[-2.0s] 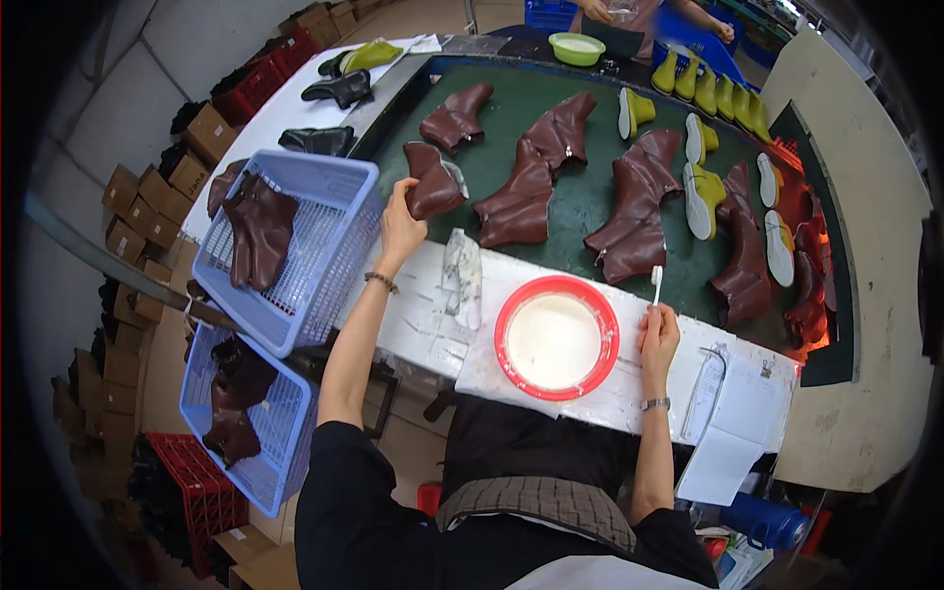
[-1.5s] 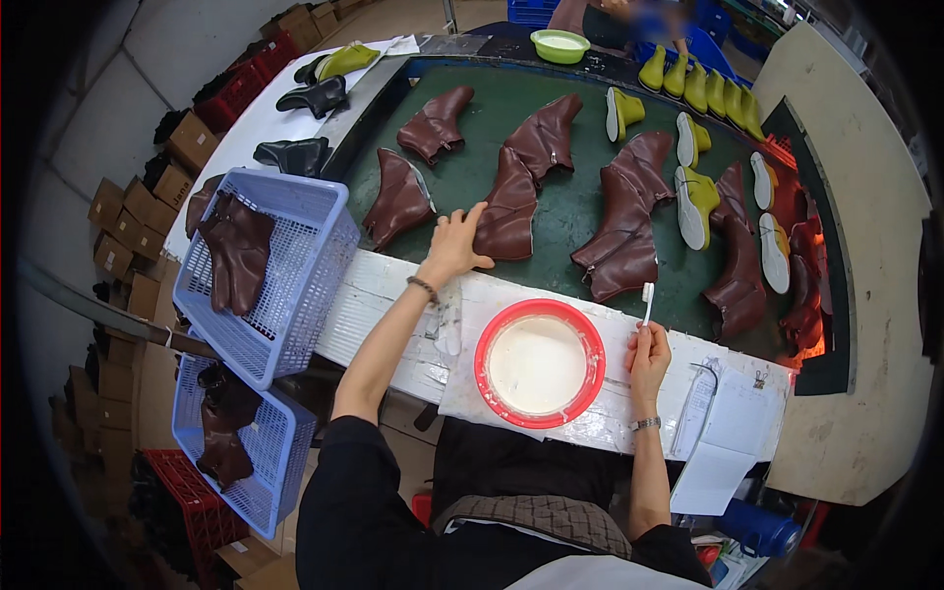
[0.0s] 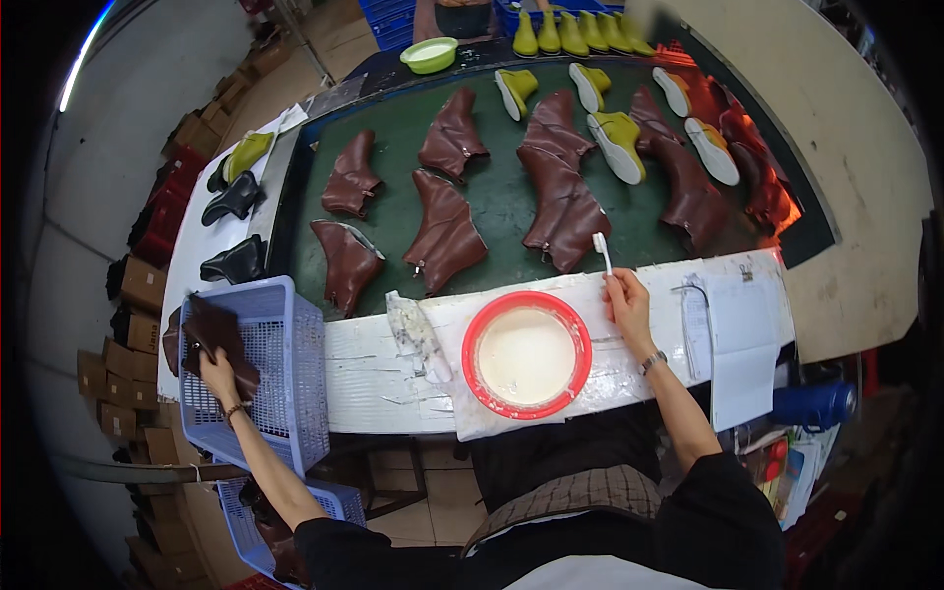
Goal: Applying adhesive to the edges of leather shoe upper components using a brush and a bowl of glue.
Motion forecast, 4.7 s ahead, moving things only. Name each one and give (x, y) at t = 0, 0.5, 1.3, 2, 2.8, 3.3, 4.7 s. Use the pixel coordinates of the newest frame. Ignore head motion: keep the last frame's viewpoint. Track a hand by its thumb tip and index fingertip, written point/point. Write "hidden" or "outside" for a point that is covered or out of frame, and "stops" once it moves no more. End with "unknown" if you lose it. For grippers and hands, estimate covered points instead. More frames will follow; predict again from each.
white toothbrush: (605, 257) (597, 253) (562, 346) (516, 353) (494, 335) (552, 327) (501, 404)
brown leather boot upper: (217, 339) (386, 376) (372, 393) (450, 435) (430, 427) (381, 391) (394, 359)
left hand: (216, 345)/(206, 350) (355, 375)/(370, 364) (379, 355)/(310, 343) (445, 415)/(435, 393) (422, 410)/(407, 374) (397, 433)/(363, 382) (416, 396)/(382, 374)
right hand: (608, 278)/(603, 279) (603, 278)/(594, 277) (585, 343)/(583, 333) (543, 352)/(536, 341) (526, 338)/(520, 325) (576, 332)/(577, 322) (531, 402)/(523, 390)

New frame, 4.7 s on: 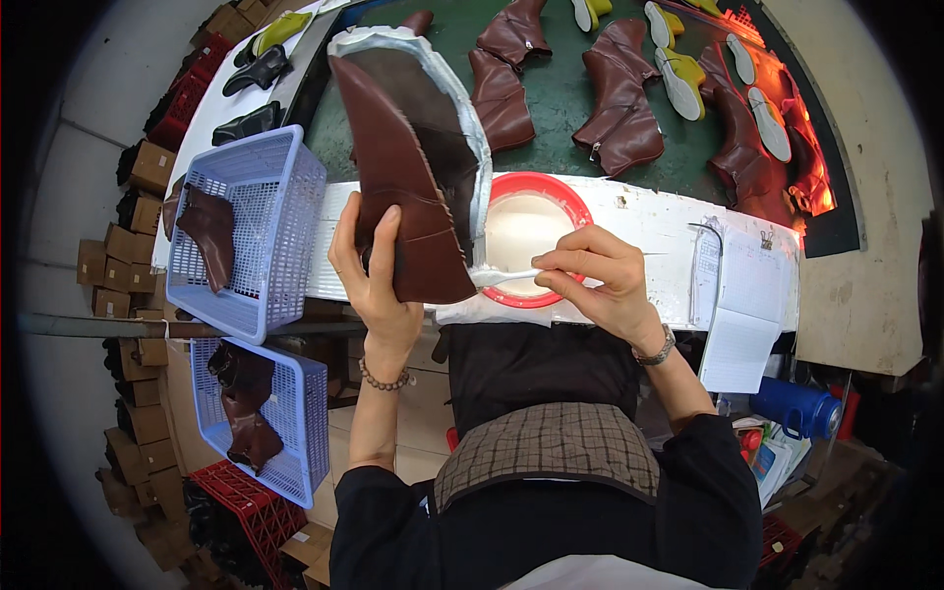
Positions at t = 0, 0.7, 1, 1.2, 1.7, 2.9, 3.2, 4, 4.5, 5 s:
white toothbrush: (513, 274) (555, 182) (557, 238) (567, 224) (539, 255) (579, 156) (618, 172) (626, 203) (643, 182) (622, 174)
brown leather boot upper: (413, 184) (419, 222) (406, 278) (412, 293) (403, 280) (376, 247) (331, 196) (329, 76) (354, 62) (354, 62)
left hand: (424, 248)/(394, 207) (406, 289)/(378, 245) (359, 320)/(360, 299) (361, 335)/(369, 309) (347, 321)/(358, 301) (365, 311)/(373, 274) (336, 254)/(339, 235) (321, 95)/(306, 98) (325, 153)/(334, 144) (254, 396)/(250, 392)
right hand: (545, 280)/(541, 263) (579, 204)/(582, 191) (579, 237)/(585, 233) (587, 230)/(591, 220) (566, 256)/(564, 240) (598, 174)/(596, 166) (622, 196)/(618, 194) (626, 226)/(629, 220) (646, 203)/(643, 202) (631, 194)/(631, 193)

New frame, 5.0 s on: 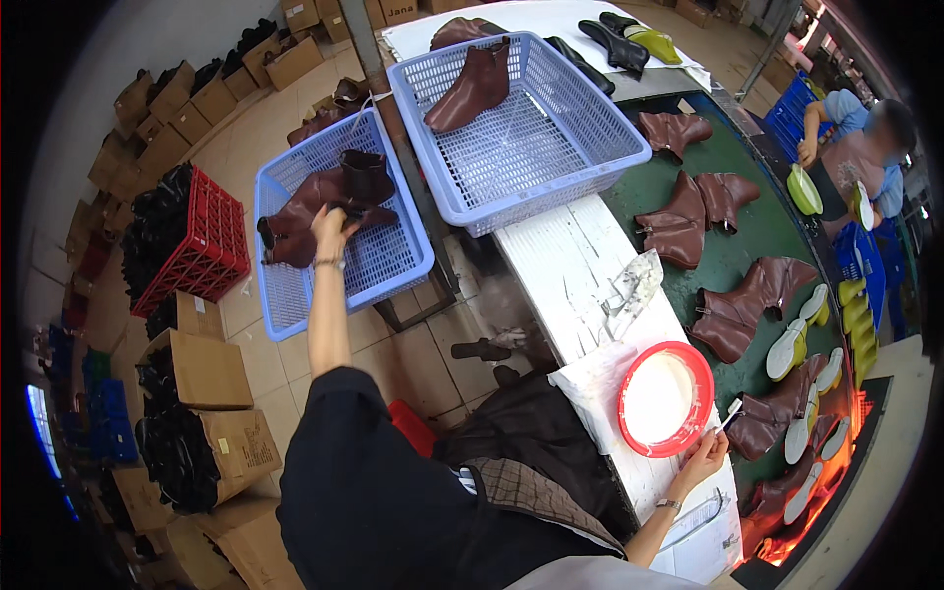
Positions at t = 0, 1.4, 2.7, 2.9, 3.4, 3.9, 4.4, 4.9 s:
white toothbrush: (727, 419) (683, 443) (688, 426) (677, 430) (689, 440) (732, 405) (672, 427) (676, 425)
brown leather boot upper: (333, 196) (589, 291) (612, 296) (596, 286) (604, 282) (654, 367) (690, 305) (599, 313)
left hand: (349, 206)/(349, 199) (617, 278)/(610, 219) (635, 297)/(647, 248) (575, 323)/(606, 243) (553, 319)/(603, 273) (588, 388)/(652, 362) (644, 349)/(687, 308) (538, 320)/(562, 308)
right hand: (716, 436)/(716, 434) (693, 457)/(700, 451) (690, 439)/(696, 437) (683, 444)/(690, 443) (689, 455)/(695, 453) (728, 424)/(737, 418) (679, 445)/(690, 436) (687, 435)/(694, 434)

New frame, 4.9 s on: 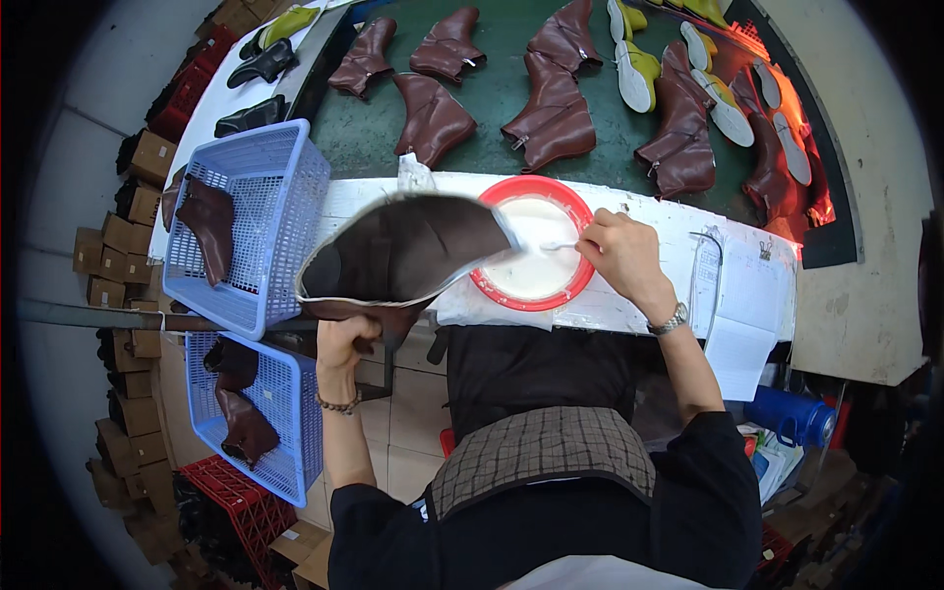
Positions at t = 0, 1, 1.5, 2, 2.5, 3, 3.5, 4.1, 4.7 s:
white toothbrush: (563, 246) (543, 237) (505, 233) (521, 227) (548, 250) (630, 182) (641, 190) (639, 178) (655, 180)
brown leather boot upper: (401, 263) (420, 281) (479, 312) (436, 294) (400, 261) (377, 114) (357, 108) (363, 125) (363, 125)
left hand: (365, 325)/(370, 298) (357, 320)/(389, 291) (413, 354)/(436, 331) (387, 334)/(409, 286) (367, 315)/(369, 289) (370, 157)/(359, 135) (385, 155)/(374, 124) (248, 434)/(227, 440) (239, 435)/(226, 435)
right hand: (582, 241)/(588, 232) (572, 235)/(571, 222) (539, 220)/(533, 206) (545, 227)/(541, 209) (562, 252)/(560, 240) (631, 207)/(627, 204) (638, 210)/(634, 207) (639, 195)/(632, 196) (658, 199)/(650, 195)

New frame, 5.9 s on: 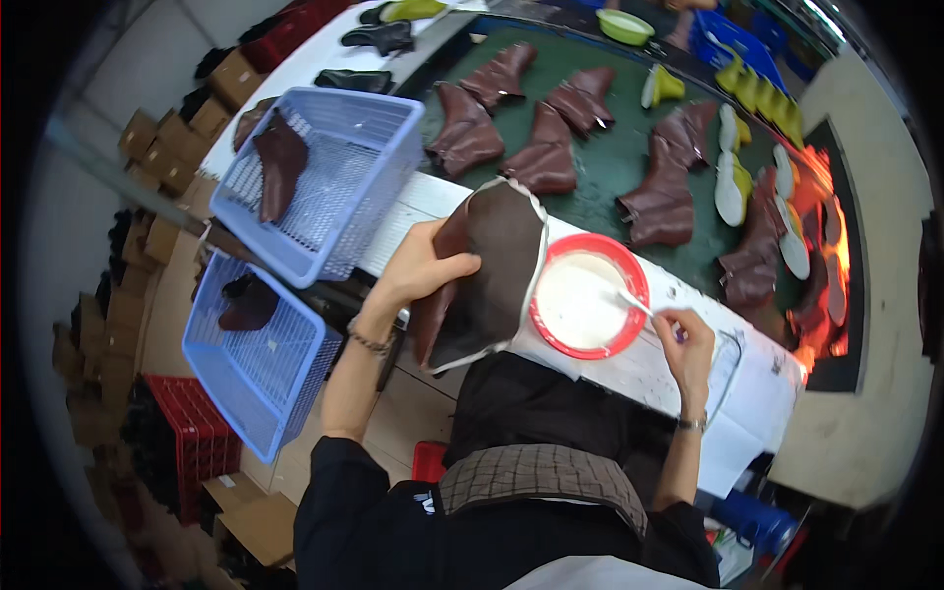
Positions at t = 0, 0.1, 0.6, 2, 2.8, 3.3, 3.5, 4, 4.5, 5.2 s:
white toothbrush: (639, 304) (638, 291) (614, 297) (638, 266) (585, 327) (627, 290) (601, 279) (628, 297) (610, 291) (631, 305)
brown leather boot upper with elastic panel: (479, 277) (495, 310) (511, 298) (551, 262) (549, 198) (473, 286) (482, 313) (465, 294) (496, 324) (480, 304)
left hand: (478, 251)/(480, 224) (496, 289)/(504, 271) (509, 282)/(517, 259) (498, 329)/(514, 263) (523, 265)/(521, 215) (392, 343)/(430, 281) (407, 347)/(446, 283) (376, 349)/(413, 283) (422, 350)/(458, 277) (400, 339)/(432, 263)
right hand: (662, 325)/(668, 321) (653, 306)/(659, 294) (623, 306)/(630, 294) (648, 281)/(654, 268) (607, 337)/(611, 323) (642, 301)/(647, 295) (627, 289)/(631, 274) (644, 310)/(646, 300) (631, 295)/(637, 281) (645, 317)/(648, 309)

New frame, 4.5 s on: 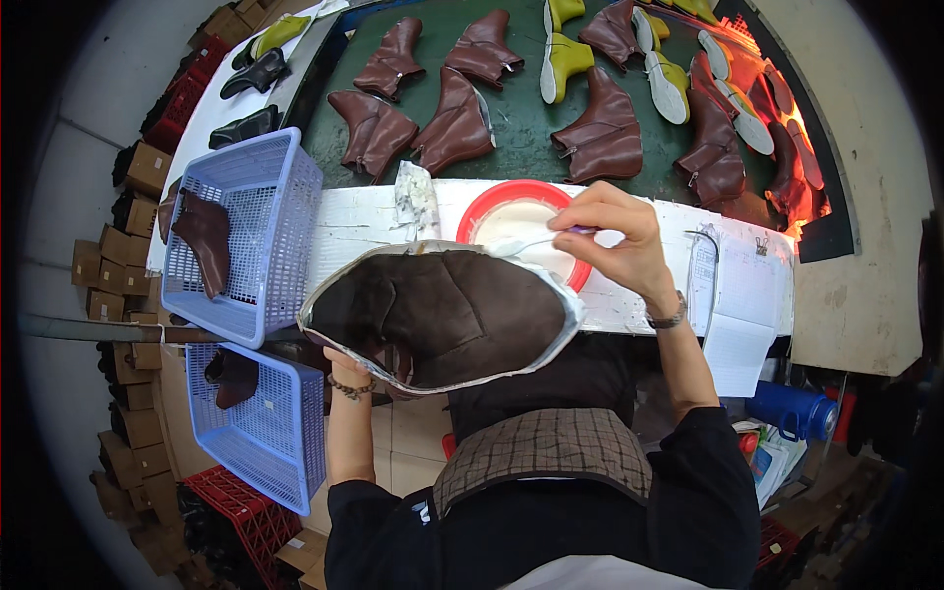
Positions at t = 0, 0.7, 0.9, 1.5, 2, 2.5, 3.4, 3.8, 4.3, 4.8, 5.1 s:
white toothbrush: (534, 242) (571, 244) (564, 250) (536, 230) (489, 246) (532, 244) (574, 223) (618, 193) (605, 172) (391, 139) (393, 79)
brown leather boot upper with elastic panel: (438, 317) (414, 306) (419, 300) (465, 309) (524, 335) (475, 323) (407, 265) (329, 148) (295, 79) (293, 86) (302, 82)
left hand: (382, 369)/(387, 285) (357, 367)/(357, 283) (361, 365)/(358, 277) (384, 378)/(396, 271) (432, 377)/(487, 326) (408, 350)/(396, 276) (380, 352)/(355, 277) (317, 182)/(325, 163) (292, 99)/(272, 86) (294, 105)/(273, 94) (287, 114)/(282, 86)
right hand: (560, 237)/(558, 221) (591, 251)/(591, 241) (581, 243)/(584, 237) (560, 229)/(557, 210) (522, 236)/(516, 219) (546, 245)/(544, 225) (584, 239)/(581, 225) (623, 216)/(616, 216) (602, 194)/(597, 193) (413, 166)/(397, 137) (384, 109)/(392, 106)

